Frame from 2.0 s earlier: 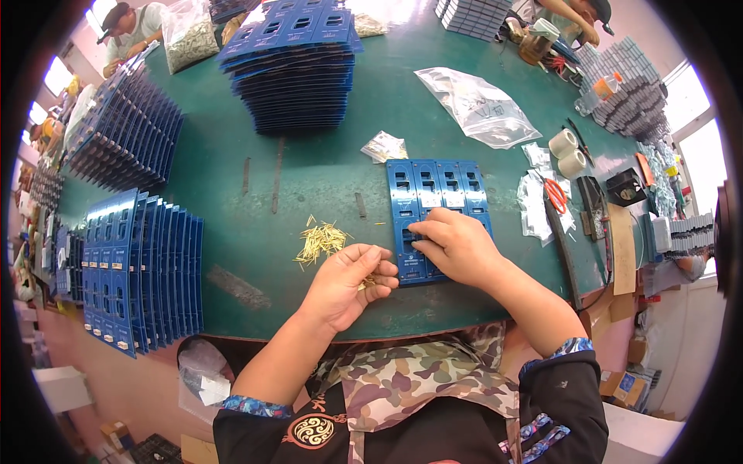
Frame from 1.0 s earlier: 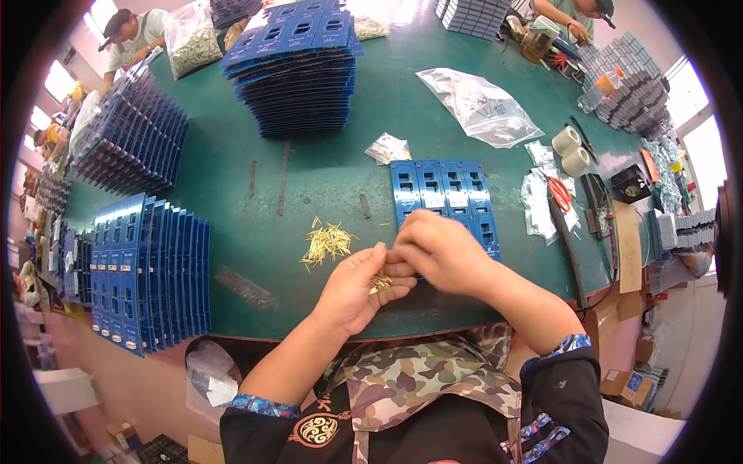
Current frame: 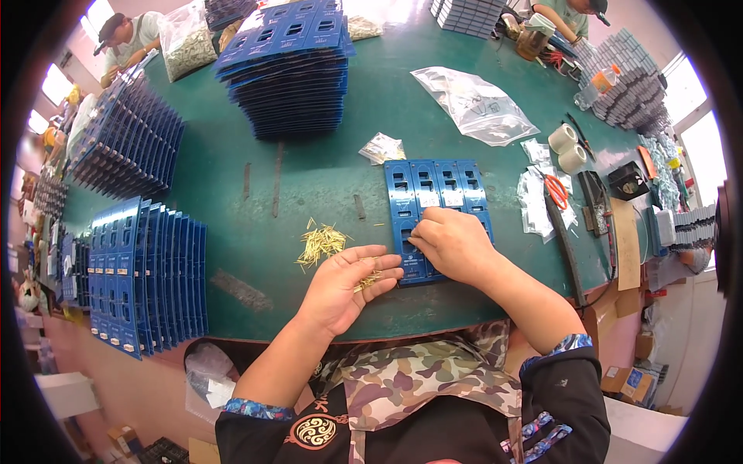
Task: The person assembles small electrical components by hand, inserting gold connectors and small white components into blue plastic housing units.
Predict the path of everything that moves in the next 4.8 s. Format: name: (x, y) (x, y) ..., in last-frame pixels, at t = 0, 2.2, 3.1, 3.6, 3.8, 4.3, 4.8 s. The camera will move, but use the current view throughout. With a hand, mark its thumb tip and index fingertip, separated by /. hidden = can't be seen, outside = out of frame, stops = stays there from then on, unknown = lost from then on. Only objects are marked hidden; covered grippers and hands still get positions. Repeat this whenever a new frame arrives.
handful of gold connector pins: (367, 281) (371, 286) (372, 286) (381, 288) (397, 290) (403, 296) (411, 303)
left hand: (372, 257)/(385, 251) (381, 255)/(392, 260) (379, 253)/(388, 259) (383, 254)/(396, 263) (399, 255)/(411, 268) (412, 262)/(416, 276) (421, 268)/(429, 284)
right hand: (418, 242)/(424, 238) (417, 232)/(417, 230) (420, 238)/(416, 232) (421, 260)/(415, 242) (416, 270)/(409, 250) (433, 275)/(424, 255) (437, 281)/(426, 263)

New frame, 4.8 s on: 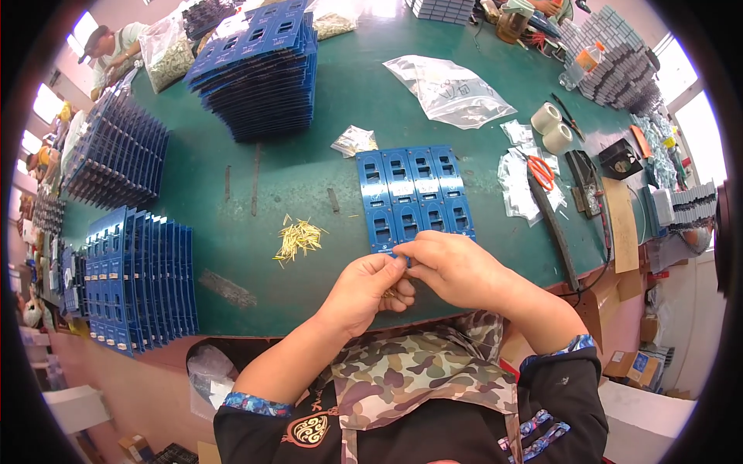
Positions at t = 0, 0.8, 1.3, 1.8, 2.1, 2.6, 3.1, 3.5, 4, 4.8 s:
handful of gold connector pins: (389, 293) (381, 293) (379, 292) (380, 290) (387, 292) (380, 286) (373, 280) stops
left hand: (398, 258)/(407, 274) (387, 256)/(401, 269) (387, 257)/(398, 270) (386, 254)/(398, 268) (392, 252)/(407, 269) (389, 257)/(398, 255) (378, 256)/(389, 249) (379, 253)/(386, 257) (371, 244)/(383, 261) (366, 240)/(380, 259)
right hand: (414, 271)/(401, 252) (422, 233)/(423, 229) (423, 240)/(424, 236) (428, 250)/(422, 237) (411, 267)/(411, 257) (425, 231)/(433, 228) (426, 232)/(431, 231) (422, 234)/(426, 231) (430, 244)/(425, 235) (430, 248)/(427, 238)

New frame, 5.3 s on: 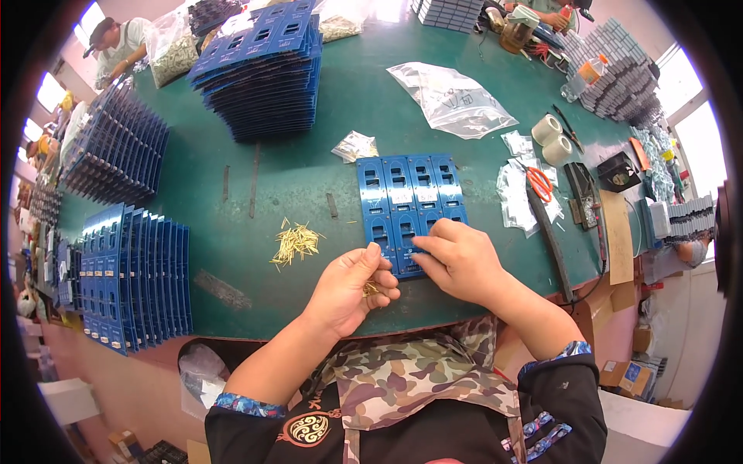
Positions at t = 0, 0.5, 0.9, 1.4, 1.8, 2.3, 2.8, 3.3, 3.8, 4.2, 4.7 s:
right hand: (423, 257)/(422, 245) (427, 217)/(432, 218) (418, 228)/(425, 227) (417, 231)/(423, 229) (419, 236)/(420, 231) (424, 243)/(416, 235) (400, 262)/(403, 259) (420, 230)/(427, 228) (415, 234)/(420, 229) (424, 245)/(420, 235) (392, 262)/(383, 229)

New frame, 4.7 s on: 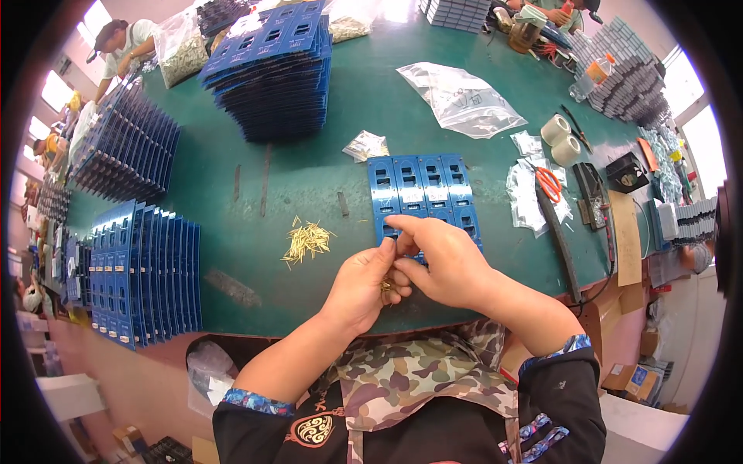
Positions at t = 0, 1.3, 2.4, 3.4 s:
handful of gold connector pins: (385, 285) (369, 278) (357, 281) (354, 280)
left hand: (385, 239)/(405, 264) (377, 242)/(392, 253) (362, 239)/(375, 260) (354, 240)/(366, 258)
right hand: (402, 261)/(394, 228) (427, 224)/(428, 221) (432, 233)/(425, 225) (445, 237)/(432, 222)

